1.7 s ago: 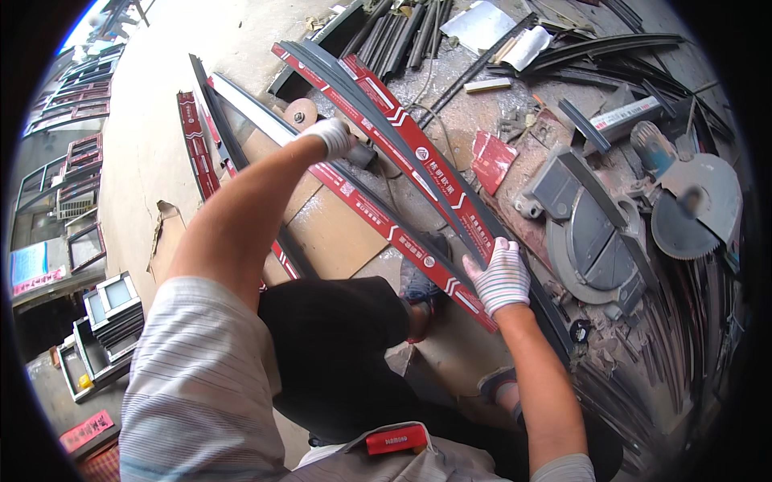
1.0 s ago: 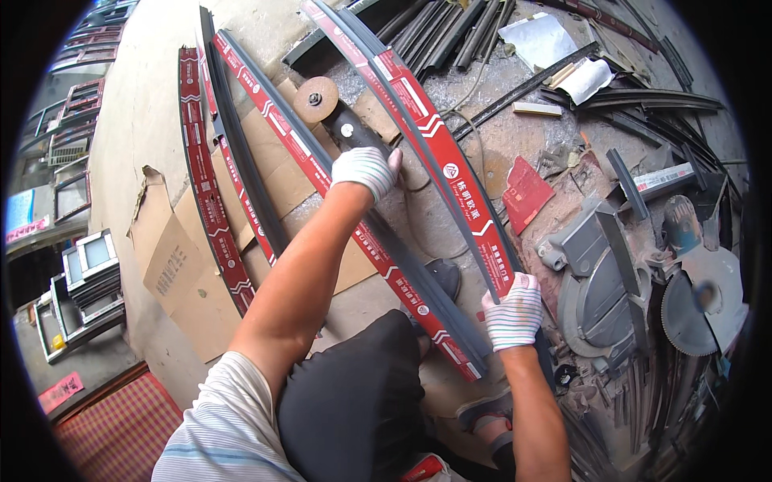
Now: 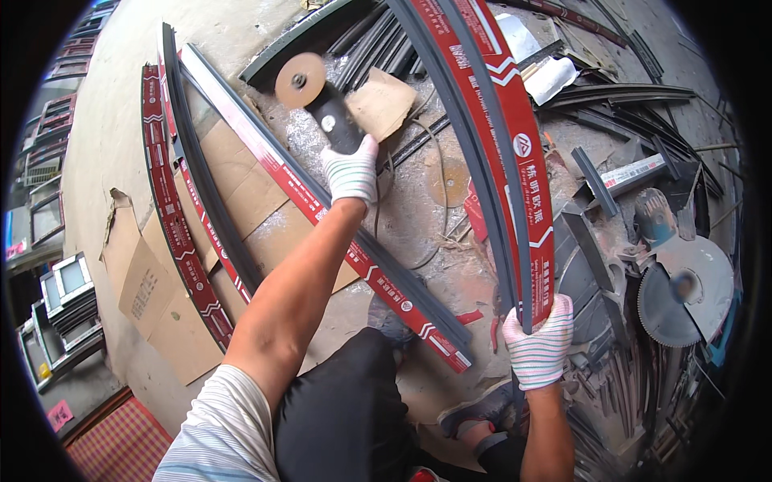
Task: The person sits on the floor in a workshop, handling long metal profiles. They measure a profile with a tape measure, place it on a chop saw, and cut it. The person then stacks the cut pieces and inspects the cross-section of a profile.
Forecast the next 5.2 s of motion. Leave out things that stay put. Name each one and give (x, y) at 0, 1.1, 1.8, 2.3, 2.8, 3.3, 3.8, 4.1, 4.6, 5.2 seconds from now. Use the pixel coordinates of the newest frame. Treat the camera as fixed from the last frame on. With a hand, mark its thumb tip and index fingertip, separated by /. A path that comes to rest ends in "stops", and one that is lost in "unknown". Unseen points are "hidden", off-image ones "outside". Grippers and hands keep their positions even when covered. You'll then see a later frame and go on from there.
angle grinder with orange disc: (330, 118) hidden (480, 75) stops
short red and grey metal profile: (522, 151) (508, 132) (353, 108) (365, 130) (318, 150) (298, 154) (299, 159) (308, 197) (402, 309) (448, 347)
long red and grey metal profile: (480, 139) (479, 138) (326, 104) (337, 140) (376, 148) stops
medium red and grey metal profile: (316, 207) (316, 207) (316, 207) (316, 207) (296, 177) (270, 164) (268, 171) (328, 194) (419, 283) (445, 303)
small brown cardboard piece: (381, 104) (400, 82) stops
left hand: (370, 137)/(347, 142) (458, 99)/(463, 104) (326, 113)/(353, 117) (326, 103)/(345, 105) (277, 165)/(292, 163) (293, 174)/(318, 162) (286, 198)/(332, 183) (334, 208)/(357, 206) (315, 199)/(344, 192) (342, 213)/(362, 204)
right hand: (515, 313)/(539, 301) (516, 273)/(533, 267) (411, 214)/(436, 195) (428, 276)/(457, 240) (381, 267)/(408, 235) (364, 255)/(392, 223) (351, 252)/(385, 212) (368, 290)/(376, 235) (462, 386)/(488, 335) (521, 427)/(550, 363)

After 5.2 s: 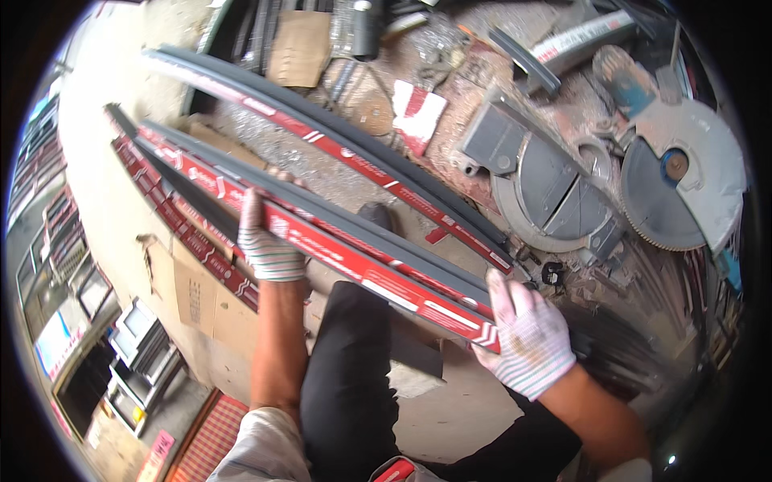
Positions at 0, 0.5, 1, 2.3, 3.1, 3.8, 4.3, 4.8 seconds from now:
short red and grey metal profile: (359, 270) (405, 438) outside hidden hidden hidden hidden hidden
medium red and grey metal profile: (350, 233) (271, 310) (81, 227) hidden hidden hidden hidden hidden
left hand: (252, 193)/(274, 176) (293, 351)/(333, 329) (68, 268)/(117, 249) unknown
right hand: (483, 342)/(495, 272) outside/(580, 463) unknown

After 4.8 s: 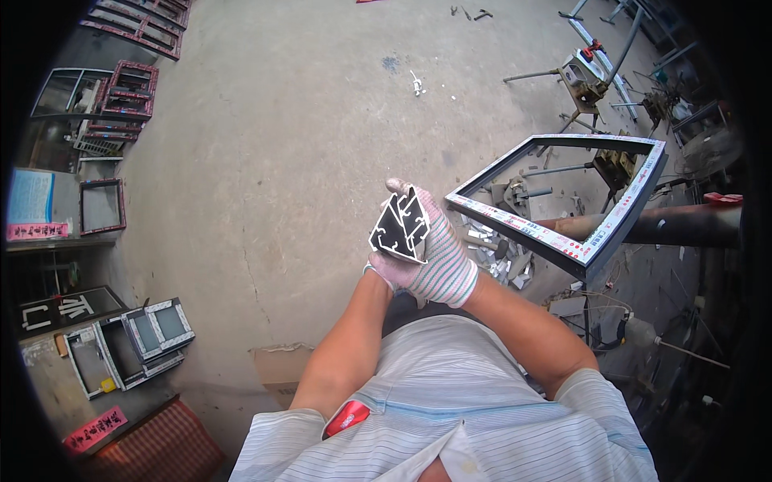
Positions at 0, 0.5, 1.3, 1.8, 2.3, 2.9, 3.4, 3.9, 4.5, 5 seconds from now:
short red and grey metal profile: (413, 221) (423, 238) (439, 227) (444, 256) (463, 248) (413, 227) (376, 149) (389, 68) (405, 48) (382, 46)
medium red and grey metal profile: (391, 234) (404, 254) (420, 242) (423, 272) (440, 260) (389, 227) (352, 148) (370, 74) (387, 54) (365, 44)
left hand: (398, 213)/(415, 200) (426, 227)/(424, 222) (403, 229)/(423, 216) (419, 241)/(439, 235) (432, 231)/(448, 233) (426, 226)/(429, 208) (392, 181)/(388, 163) (407, 95)/(397, 81) (402, 66)/(407, 58) (401, 64)/(405, 56)
right hand: (379, 259)/(390, 190) (388, 274)/(399, 204) (391, 265)/(407, 200) (395, 287)/(415, 216) (404, 278)/(434, 215) (382, 247)/(410, 188) (358, 137)/(382, 86) (370, 59)/(380, 24) (365, 47)/(383, 18) (356, 31)/(375, 13)

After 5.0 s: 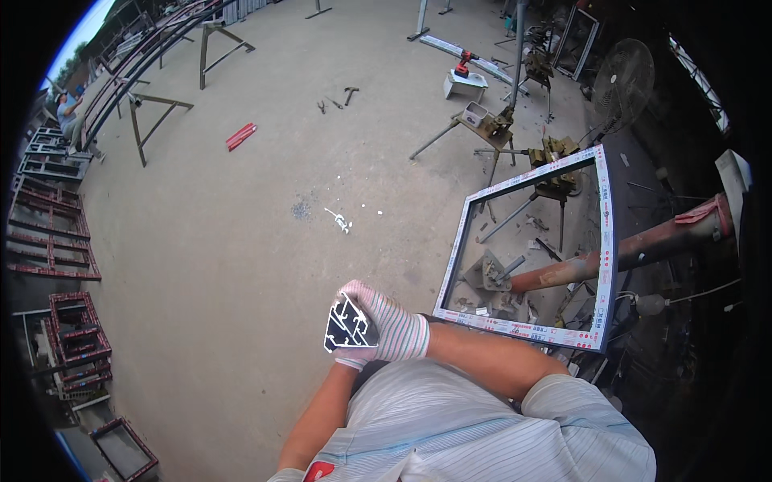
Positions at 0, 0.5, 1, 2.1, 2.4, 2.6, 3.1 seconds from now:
short red and grey metal profile: (357, 323) (347, 199) (355, 113) (376, 36) (390, 24) (398, 21) (434, 7)
medium red and grey metal profile: (339, 331) (331, 205) (345, 111) (369, 33) (385, 23) (393, 21) (427, 6)
left hand: (375, 308)/(370, 290) (366, 245)/(352, 226) (358, 156)/(349, 149) (374, 41)/(371, 40) (390, 30)/(387, 31) (398, 27)/(396, 28) (431, 11)/(429, 10)
right hand: (340, 357)/(333, 306) (332, 196)/(331, 168) (351, 70)/(352, 80) (423, 39)/(426, 46) (450, 36)/(452, 43) (459, 52)/(460, 59) (475, 47)/(474, 52)

